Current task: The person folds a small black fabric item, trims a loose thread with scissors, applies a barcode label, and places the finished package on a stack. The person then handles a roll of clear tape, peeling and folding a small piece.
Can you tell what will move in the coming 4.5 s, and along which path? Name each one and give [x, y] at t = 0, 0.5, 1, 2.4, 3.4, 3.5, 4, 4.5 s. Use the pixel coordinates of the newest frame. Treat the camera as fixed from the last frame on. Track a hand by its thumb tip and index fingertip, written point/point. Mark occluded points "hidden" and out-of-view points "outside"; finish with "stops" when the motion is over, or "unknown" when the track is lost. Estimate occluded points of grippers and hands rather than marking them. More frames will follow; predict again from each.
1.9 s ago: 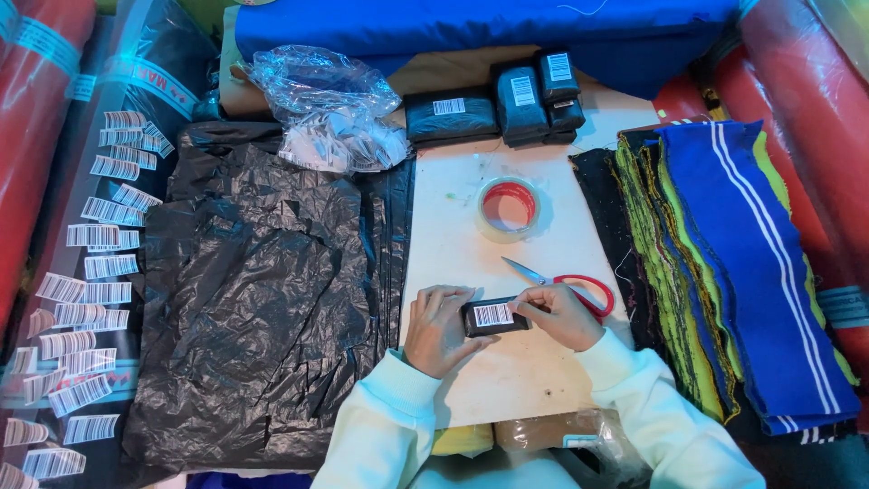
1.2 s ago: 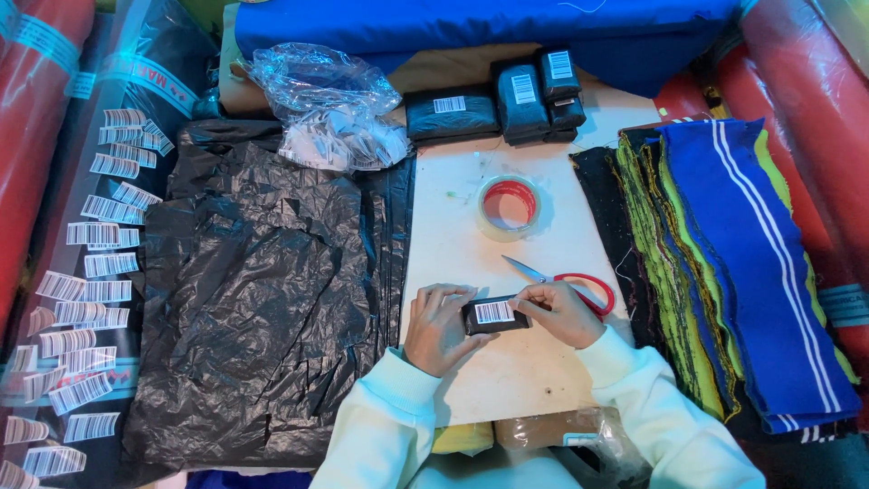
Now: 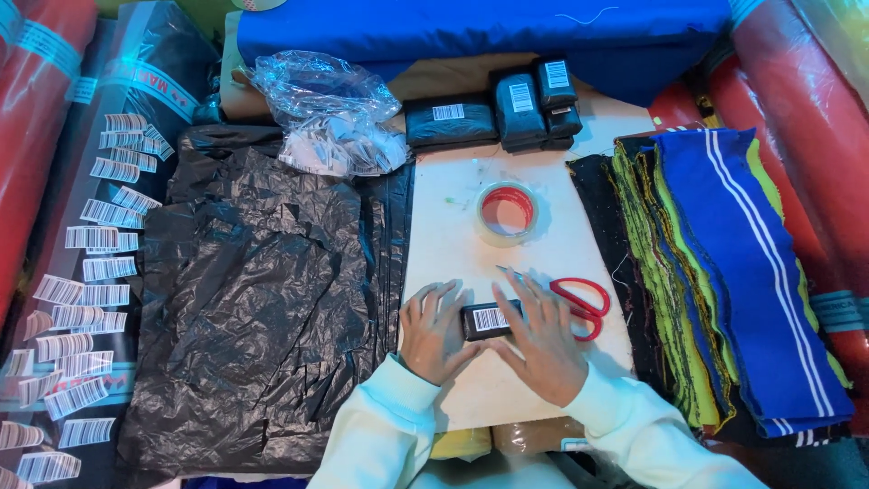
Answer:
small black package with barcode label: [492, 319] [491, 317] [490, 317] [497, 325] [558, 70] stops
left hand: [482, 341]/[465, 295] [486, 339]/[464, 306] [485, 341]/[464, 306] [486, 337]/[484, 300] [472, 319]/[460, 281] [472, 318]/[461, 281] [471, 318]/[462, 284] [474, 320]/[464, 291]
right hand: [494, 337]/[492, 288] [472, 361]/[470, 304] [490, 357]/[489, 301] [506, 345]/[505, 322] [554, 99]/[563, 82] [550, 99]/[561, 80] [548, 101]/[568, 73] [502, 249]/[501, 208]

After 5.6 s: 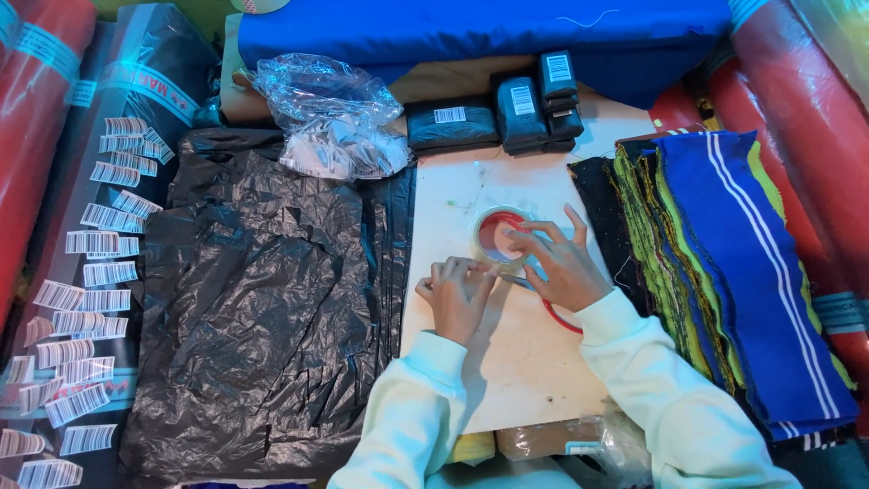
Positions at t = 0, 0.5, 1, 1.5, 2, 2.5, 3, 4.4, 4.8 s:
left hand: [494, 269]/[485, 270] [473, 268]/[477, 274] [476, 273]/[480, 275] [472, 274]/[477, 278] [474, 242]/[468, 252] [440, 245]/[435, 230] [484, 274]/[486, 263] [476, 274]/[487, 263] [484, 274]/[487, 272]
right hand: [529, 265]/[508, 242] [508, 271]/[503, 247] [506, 267]/[509, 246] [504, 271]/[510, 247] [508, 244]/[486, 233] [486, 271]/[481, 242] [516, 264]/[504, 233] [506, 264]/[507, 265] [508, 267]/[510, 269]

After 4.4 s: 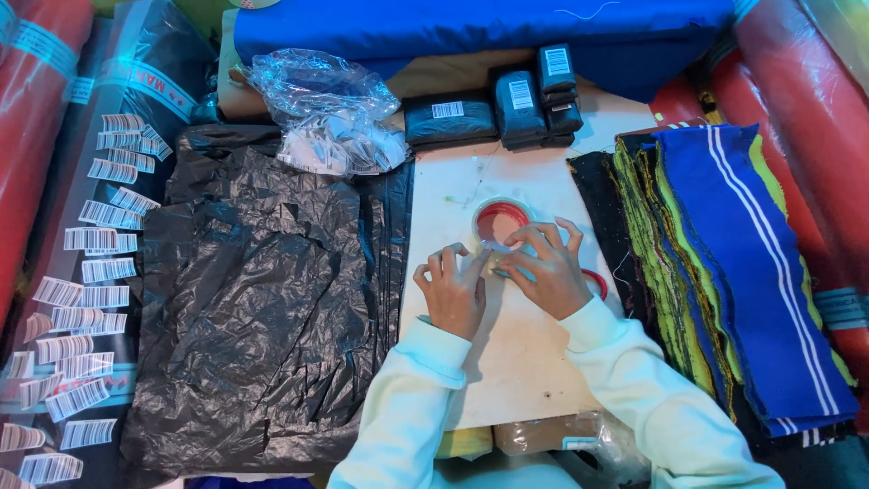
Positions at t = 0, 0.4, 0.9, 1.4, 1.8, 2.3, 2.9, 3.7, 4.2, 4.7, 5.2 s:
left hand: [473, 272]/[484, 261] [482, 272]/[485, 270] [484, 273]/[483, 271] [482, 277]/[493, 267] [482, 275]/[490, 247] [515, 278]/[506, 250] [482, 261]/[462, 233] [476, 271]/[466, 248] [474, 287]/[468, 267] [508, 280]/[517, 295] [519, 280]/[524, 289]
right hand: [503, 262]/[504, 263] [505, 265]/[507, 267] [502, 274]/[509, 280] [507, 280]/[515, 286] [540, 279]/[538, 273] [533, 283]/[529, 272] [546, 247]/[549, 216] [514, 262]/[500, 239] [526, 261]/[520, 233] [545, 260]/[532, 236] [542, 262]/[528, 239]

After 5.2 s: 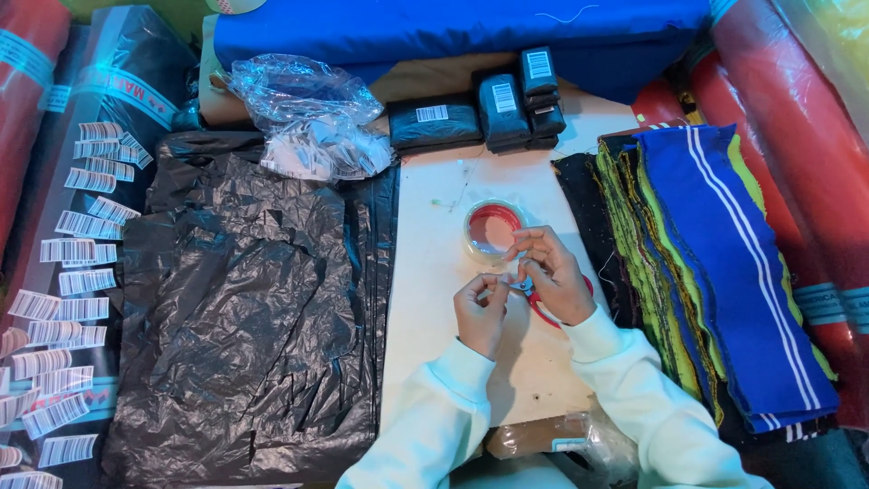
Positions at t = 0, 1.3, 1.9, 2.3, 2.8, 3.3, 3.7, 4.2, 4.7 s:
left hand: [506, 280]/[511, 288] [459, 275]/[454, 259] [470, 269]/[471, 256] [469, 272]/[473, 267] [457, 274]/[460, 261] [457, 280]/[480, 263] [464, 283]/[479, 263] [467, 261]/[457, 242] [468, 260]/[462, 243]
right hand: [528, 261]/[513, 239] [526, 267]/[506, 253] [525, 269]/[509, 253] [521, 278]/[510, 256] [504, 249]/[494, 237] [487, 255]/[481, 235] [483, 279]/[482, 266] [480, 268]/[484, 245] [482, 263]/[486, 265]

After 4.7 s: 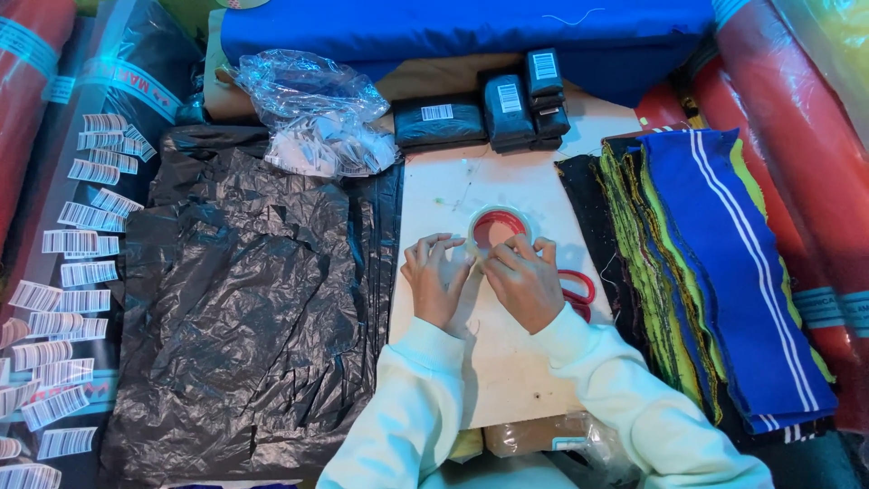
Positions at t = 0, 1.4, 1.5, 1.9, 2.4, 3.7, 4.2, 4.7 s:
left hand: [471, 261]/[464, 244] [468, 251]/[466, 253] [467, 252]/[464, 253] [456, 251]/[462, 245] [469, 244]/[468, 244] [457, 274]/[455, 275] [443, 259]/[457, 255] [442, 247]/[457, 251]
right hand: [485, 264]/[488, 265] [488, 267]/[489, 233] [490, 264]/[491, 228] [490, 266]/[490, 230] [489, 264]/[489, 230] [490, 263]/[492, 221] [498, 256]/[505, 215] [499, 258]/[480, 215]

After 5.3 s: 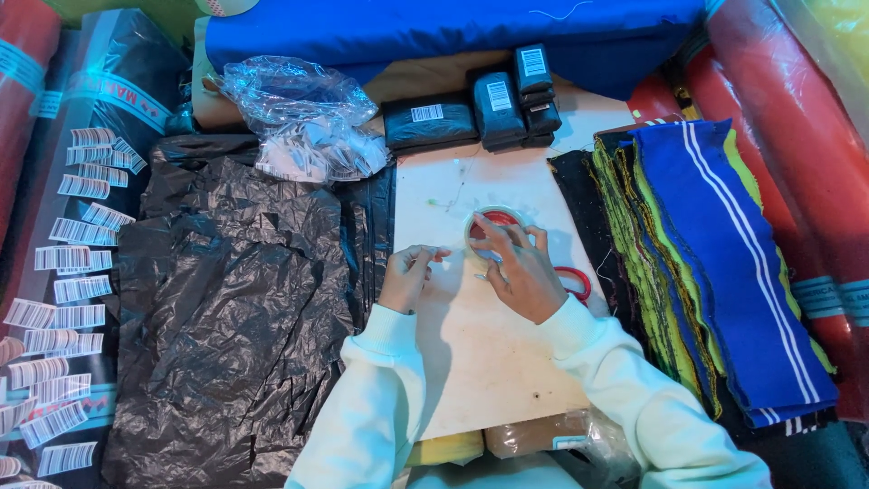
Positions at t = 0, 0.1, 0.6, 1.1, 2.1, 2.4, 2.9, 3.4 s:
roll of clear tape with red core: [496, 236] [496, 237] [496, 238] [493, 240] [495, 239] [496, 240] [497, 239] [514, 211]
left hand: [429, 253]/[446, 256] [429, 254]/[447, 256] [420, 254]/[429, 245] [461, 267]/[461, 249] [473, 275]/[472, 282] [474, 275]/[471, 284] [461, 284]/[469, 301] [451, 295]/[466, 304]
right hand: [494, 259]/[474, 218] [494, 259]/[472, 221] [489, 260]/[467, 228] [496, 257]/[482, 248] [498, 261]/[486, 258] [503, 257]/[483, 246] [495, 275]/[483, 256] [510, 241]/[508, 207]

